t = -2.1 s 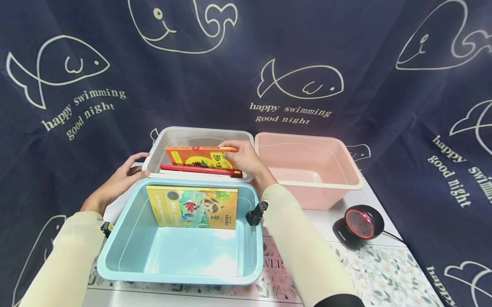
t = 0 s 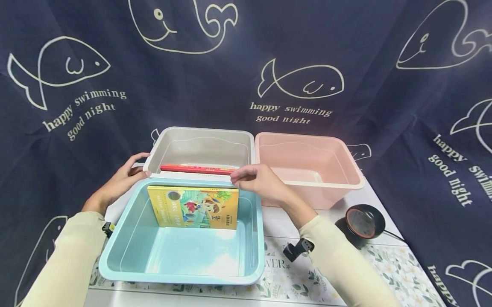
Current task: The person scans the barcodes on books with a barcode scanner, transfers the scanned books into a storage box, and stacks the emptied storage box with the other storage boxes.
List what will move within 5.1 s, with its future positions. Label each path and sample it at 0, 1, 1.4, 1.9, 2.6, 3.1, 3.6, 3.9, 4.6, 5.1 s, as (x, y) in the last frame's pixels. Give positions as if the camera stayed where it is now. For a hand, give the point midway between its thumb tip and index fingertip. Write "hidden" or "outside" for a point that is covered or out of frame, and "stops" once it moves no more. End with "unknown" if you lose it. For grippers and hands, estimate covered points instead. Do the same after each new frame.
yellow picture book: (194, 207) (194, 211) (193, 213) (193, 213) (200, 192) (215, 166) (254, 161) (283, 172) (337, 213) (359, 258)
right hand: (237, 182) (226, 196) (219, 198) (217, 201) (229, 175) (251, 149) (291, 145) (323, 161) (381, 213) (406, 257)

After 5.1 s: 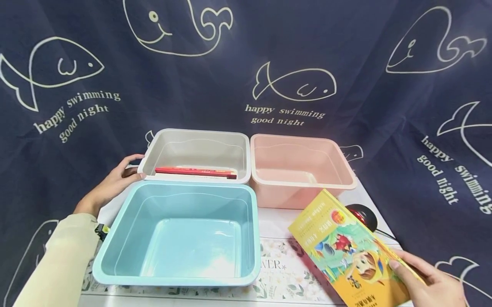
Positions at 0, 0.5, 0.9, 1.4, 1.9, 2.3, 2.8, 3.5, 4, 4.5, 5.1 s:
yellow picture book: (352, 256) (359, 270) (355, 264) (343, 213) (320, 179) (295, 157) (261, 136) (211, 127) (205, 132) (200, 150) (197, 157)
right hand: (397, 254) (398, 277) (401, 264) (391, 211) (367, 171) (339, 144) (298, 122) (244, 113) (233, 118) (225, 135) (220, 148)

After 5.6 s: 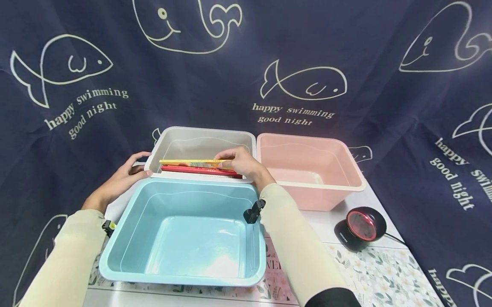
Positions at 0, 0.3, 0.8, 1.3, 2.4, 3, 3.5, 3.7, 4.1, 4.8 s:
light blue storage box: (186, 232) (186, 232) (186, 232) (186, 232) (188, 233) (195, 234) (225, 226) (235, 215) (262, 187) (295, 149)
left hand: (154, 162) (154, 162) (151, 162) (137, 187) (125, 220) (125, 224) (139, 213) (147, 203) (176, 172) (226, 124)
right hand: (220, 164) (221, 167) (223, 165) (244, 169) (266, 232) (281, 227) (321, 214) (335, 206) (362, 178) (377, 137)

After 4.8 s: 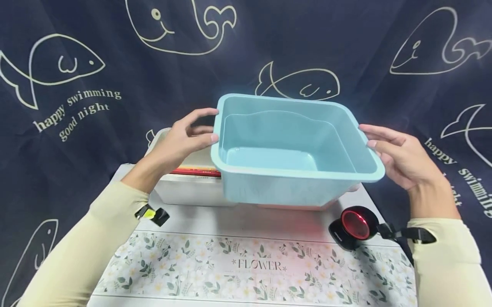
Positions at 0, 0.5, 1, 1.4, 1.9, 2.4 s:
light blue storage box: (291, 149) (306, 141) (312, 138) (318, 140) (311, 150) hidden
left hand: (221, 125) (245, 113) (255, 107) (262, 110) (262, 130) unknown
right hand: (369, 137) (374, 124) (377, 122) (382, 124) (366, 138) unknown

